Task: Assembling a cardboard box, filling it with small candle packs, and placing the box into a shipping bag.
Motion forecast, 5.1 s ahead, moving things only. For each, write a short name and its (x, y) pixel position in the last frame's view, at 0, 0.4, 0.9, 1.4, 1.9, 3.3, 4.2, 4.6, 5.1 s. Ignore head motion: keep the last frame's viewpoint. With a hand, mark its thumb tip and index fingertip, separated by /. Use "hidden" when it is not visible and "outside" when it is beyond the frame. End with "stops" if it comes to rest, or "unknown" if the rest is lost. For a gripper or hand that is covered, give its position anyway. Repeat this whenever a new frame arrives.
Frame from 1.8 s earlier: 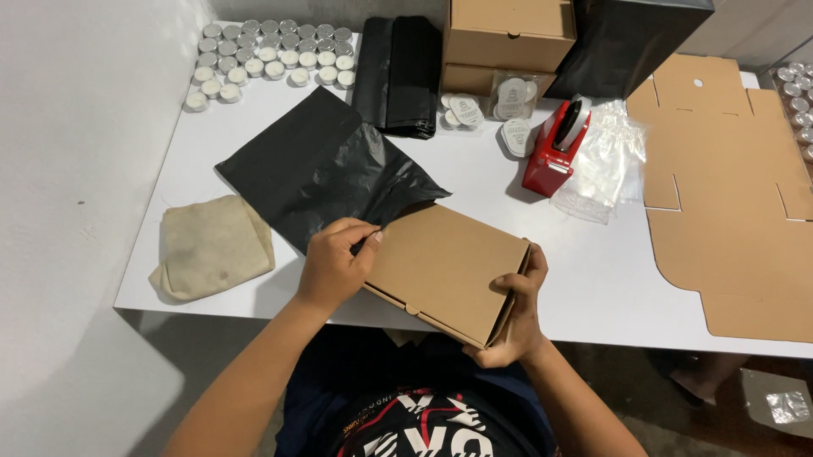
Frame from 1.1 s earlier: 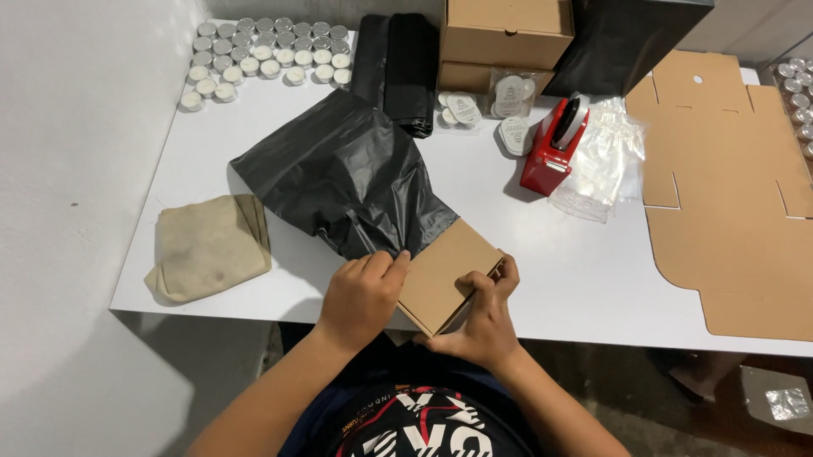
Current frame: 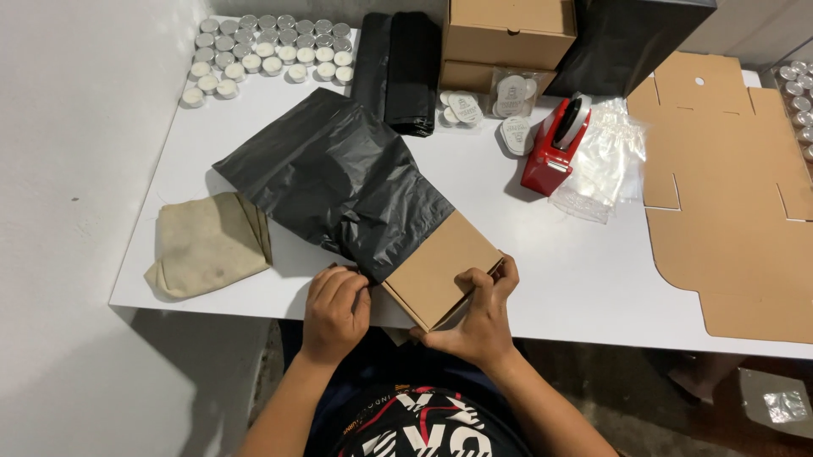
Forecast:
small brown cardboard box: (438, 268) (433, 265) (435, 264) (436, 275) (421, 279) (376, 310) (382, 307) (378, 316) hidden
black plastic shipping bag: (337, 182) (332, 173) (327, 182) (322, 208) (318, 200) (340, 204) (351, 202) (337, 213) (326, 217)
left hand: (360, 283)/(366, 280) (346, 272)/(348, 270) (354, 284)/(349, 291) (370, 319)/(373, 319) (417, 339)/(334, 273) (376, 330)/(311, 293) (311, 303)/(314, 293) (309, 321)/(316, 321) (326, 346)/(320, 347)
right hand: (410, 331)/(466, 283) (415, 335)/(471, 279) (416, 333)/(474, 280) (408, 343)/(457, 283) (451, 273)/(445, 196) (430, 268)/(423, 263) (416, 315)/(410, 250) (399, 323)/(408, 263) (410, 295)/(419, 279)

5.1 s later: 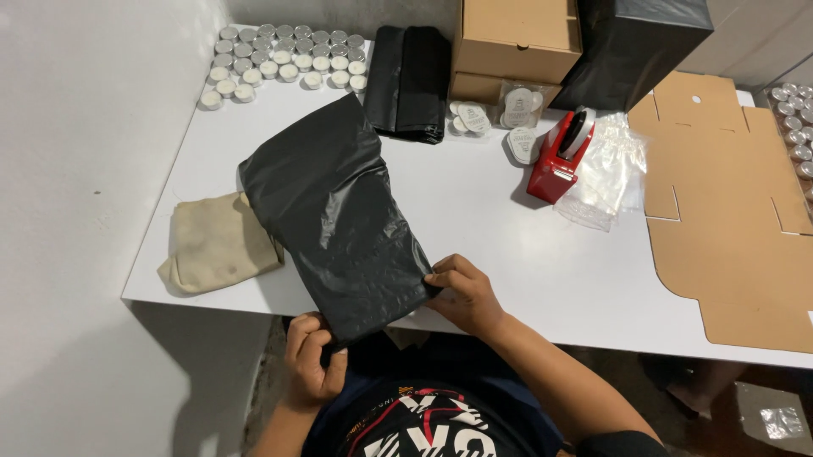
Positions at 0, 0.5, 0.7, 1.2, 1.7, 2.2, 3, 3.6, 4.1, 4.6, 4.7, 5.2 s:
black plastic shipping bag: (340, 218) (352, 221) (359, 223) (365, 231) (364, 221) (366, 216) (369, 221) (374, 214) (382, 219) (383, 226) stops
left hand: (338, 345)/(331, 346) (327, 320)/(327, 309) (332, 338)/(329, 317) (344, 351)/(321, 294) (331, 321)/(321, 269) (332, 303)/(312, 253) (326, 293)/(323, 306) (334, 278)/(331, 311) (329, 282)/(326, 308) (376, 315)/(382, 314) (385, 300)/(395, 305) (410, 308)/(416, 312)
right hand: (420, 297)/(430, 280) (430, 292)/(434, 297) (428, 299)/(443, 308) (424, 307)/(424, 280) (437, 277)/(435, 279) (442, 280)/(436, 288) (433, 288)/(434, 293) (432, 276)/(435, 286) (446, 275)/(453, 282) (400, 334)/(396, 330) (399, 328)/(389, 316) (395, 342)/(386, 322)

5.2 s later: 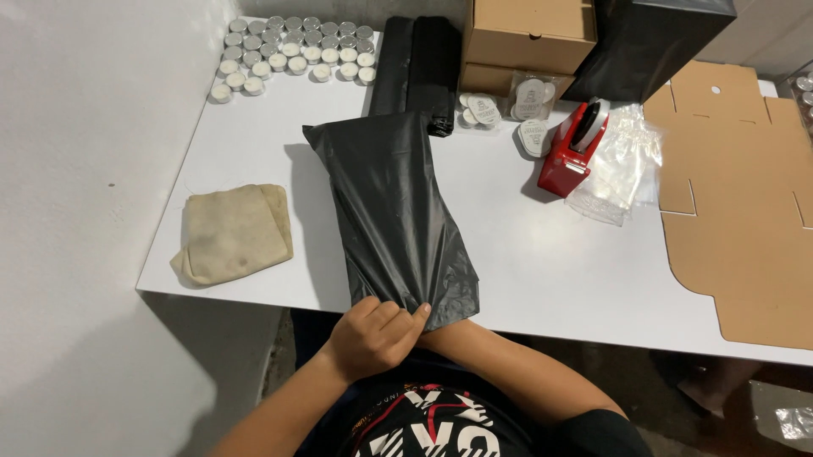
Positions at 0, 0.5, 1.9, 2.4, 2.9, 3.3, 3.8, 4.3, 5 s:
black plastic shipping bag: (394, 222) (394, 221) (394, 219) (392, 221) (413, 214) (427, 193) (426, 214) (426, 202) (422, 218)
left hand: (419, 305)/(425, 309) (405, 313)/(423, 307) (324, 280)/(330, 260) (336, 277)/(349, 270) (297, 170)/(316, 181) (312, 180)/(333, 193) (289, 185)/(309, 182) (310, 142)/(314, 151) (357, 189)/(343, 166)
right hand: (403, 338)/(395, 318) (422, 367)/(406, 332) (481, 249)/(468, 217) (465, 242)/(463, 245) (522, 169)/(515, 167) (563, 175)/(551, 171) (582, 184)/(579, 170) (569, 129)/(576, 125) (533, 175)/(548, 136)

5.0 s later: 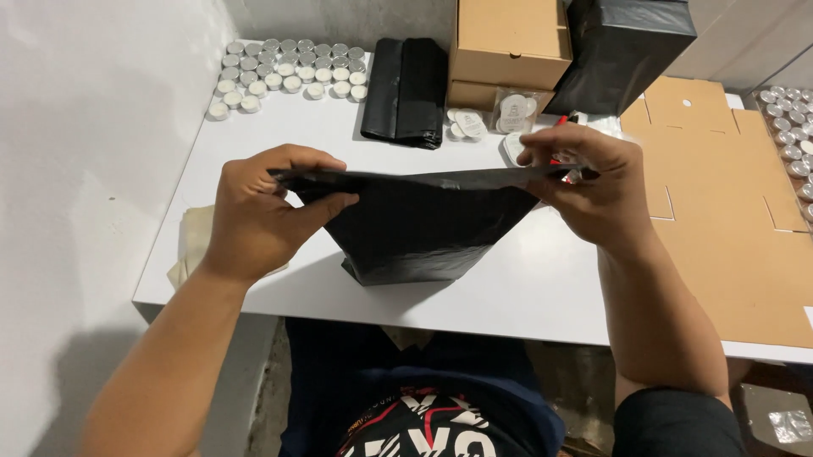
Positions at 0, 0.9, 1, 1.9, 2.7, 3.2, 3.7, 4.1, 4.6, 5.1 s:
black plastic shipping bag: (414, 222) (417, 216) (419, 218) (431, 257) (423, 246) (420, 238) (419, 239) stops
left hand: (353, 196)/(340, 174) (344, 237)/(339, 225) (342, 232)/(341, 219) (339, 232)/(336, 231) (332, 290)/(315, 254) (337, 269)/(333, 271) (337, 275)/(327, 282) (337, 268)/(329, 274) (408, 315)/(403, 297) (405, 291)/(400, 270)
right hand: (516, 181)/(527, 144) (488, 232)/(490, 206) (494, 221)/(492, 207) (513, 219)/(513, 208) (535, 266)/(528, 240) (500, 262)/(504, 259) (496, 259)/(499, 249) (498, 252)/(496, 251) (498, 259)/(497, 258) (497, 271)/(499, 268)

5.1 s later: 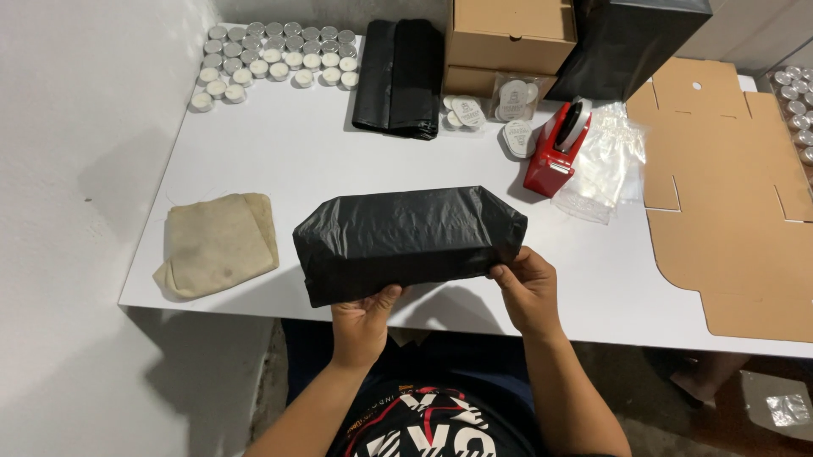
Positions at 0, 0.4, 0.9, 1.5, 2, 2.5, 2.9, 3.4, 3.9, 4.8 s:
piece of clear tape: hidden hidden hidden hidden hidden hidden (555, 172) (536, 204) (404, 277) (403, 274)
right hand: (493, 267)/(495, 264) (490, 261)/(493, 259) (489, 260)/(493, 254) (501, 259)/(511, 235) (569, 162)/(561, 168) (568, 164)/(561, 170) (555, 176)/(552, 183) (534, 210)/(537, 211) (404, 289)/(399, 287) (410, 270)/(425, 288)

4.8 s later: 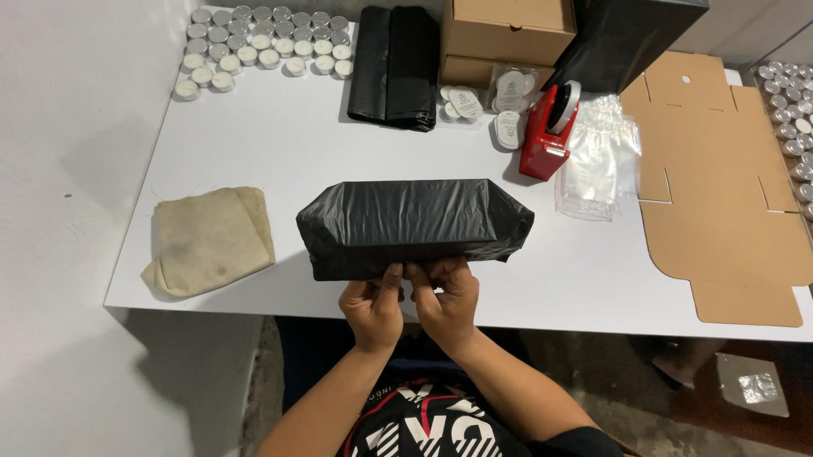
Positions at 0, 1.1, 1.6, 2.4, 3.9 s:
black plastic shipping bag: (414, 227) (401, 218) (400, 219) (425, 233) (441, 226)
left hand: (396, 269)/(396, 264) (392, 262)/(395, 268) (348, 280)/(276, 221) (421, 259)/(431, 246) (363, 239)/(368, 213)
right hand: (414, 262)/(430, 280) (415, 257)/(427, 280) (509, 246)/(525, 223) (524, 240)/(505, 215) (498, 264)/(509, 230)

